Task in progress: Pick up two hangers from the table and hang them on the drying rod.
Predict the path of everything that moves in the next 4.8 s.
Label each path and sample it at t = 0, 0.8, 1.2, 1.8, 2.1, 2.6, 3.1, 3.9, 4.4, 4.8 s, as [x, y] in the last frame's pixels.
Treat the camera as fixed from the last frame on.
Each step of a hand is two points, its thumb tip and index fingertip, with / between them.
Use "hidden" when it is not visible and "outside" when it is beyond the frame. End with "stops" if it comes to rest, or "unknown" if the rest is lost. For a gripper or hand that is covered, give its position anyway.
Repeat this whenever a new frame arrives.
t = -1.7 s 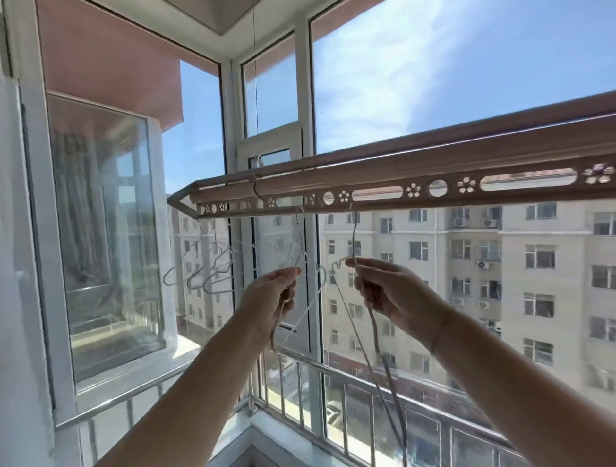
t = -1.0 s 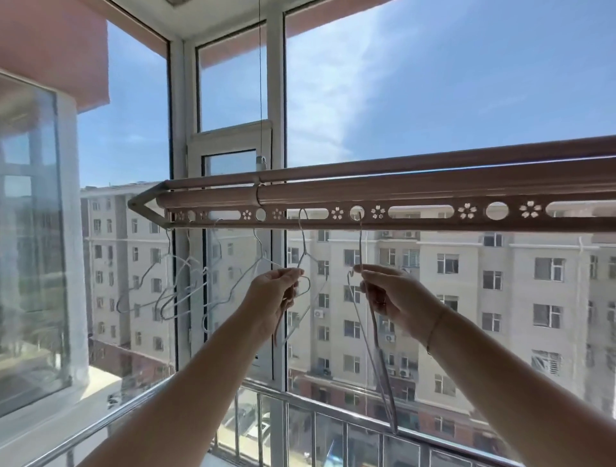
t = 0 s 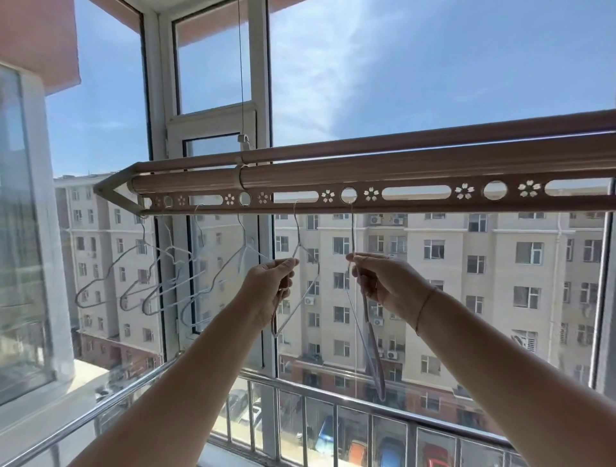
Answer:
pale wire hanger: [295, 283] [271, 284] [271, 284] hidden hidden hidden hidden hidden hidden hidden
pale lilac wire hanger: [364, 313] [336, 301] hidden hidden hidden hidden hidden hidden hidden hidden
left hand: [293, 263]/[300, 265] [312, 399]/[320, 408] outside unknown
right hand: [353, 261]/[342, 259] [399, 365]/[394, 348] outside unknown

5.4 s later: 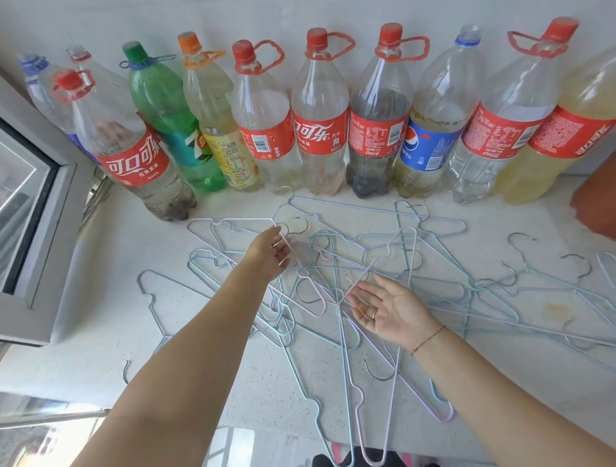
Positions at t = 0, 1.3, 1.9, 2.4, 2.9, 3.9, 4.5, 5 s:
pale pink wire hanger: [256, 246] outside hidden hidden hidden hidden hidden hidden
pink wire hanger: [375, 335] outside hidden hidden hidden hidden hidden hidden
left hand: [284, 229]/[286, 236] outside unknown
right hand: [370, 275]/[353, 282] outside/[302, 419] unknown

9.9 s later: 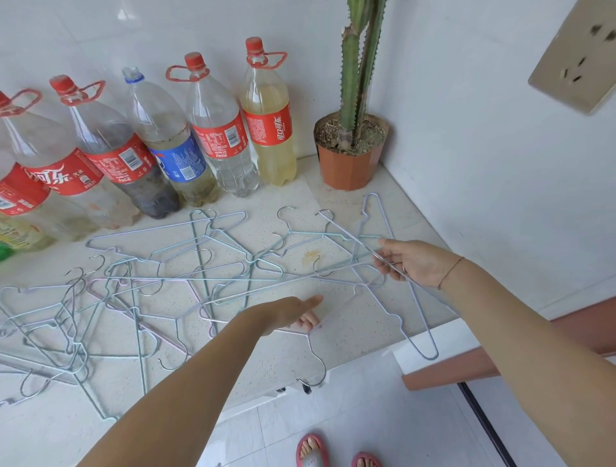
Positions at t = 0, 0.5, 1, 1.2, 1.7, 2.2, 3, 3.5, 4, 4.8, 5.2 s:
pinkish white wire hanger: [303, 303] [279, 279] [232, 277] [205, 314] outside hidden hidden hidden hidden hidden hidden
lavender wire hanger: [390, 265] [380, 261] [365, 236] [347, 227] [271, 409] hidden hidden hidden hidden hidden hidden
left hand: [320, 294]/[320, 325] [288, 244]/[301, 282] [221, 281]/[240, 263] [187, 288]/[194, 296] outside unknown
right hand: [378, 242]/[373, 257] [382, 215]/[370, 213] [339, 182]/[327, 186] [301, 201]/[294, 208] [152, 430]/[144, 451] unknown

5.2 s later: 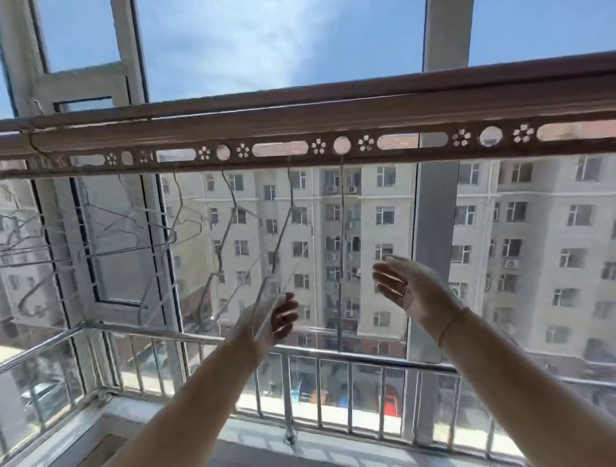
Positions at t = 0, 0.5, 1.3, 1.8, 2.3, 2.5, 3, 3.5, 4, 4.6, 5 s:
left hand: [286, 299]/[297, 301] [471, 412]/[467, 391] outside unknown
right hand: [384, 261]/[377, 260] [531, 390]/[533, 356] unknown

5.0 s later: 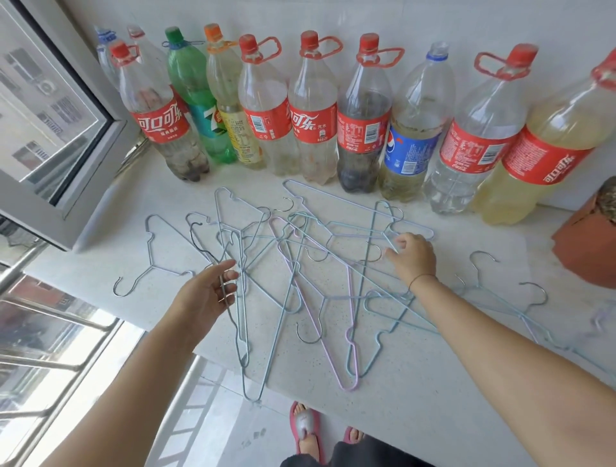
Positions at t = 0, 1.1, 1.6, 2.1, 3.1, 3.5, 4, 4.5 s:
light blue wire hanger: [236, 294] [122, 386] hidden hidden hidden hidden hidden hidden
teal wire hanger: [375, 268] [317, 294] outside hidden hidden hidden hidden hidden
left hand: [233, 266]/[238, 263] [73, 391]/[85, 353] unknown
right hand: [387, 250]/[392, 246] [248, 297]/[232, 285] unknown

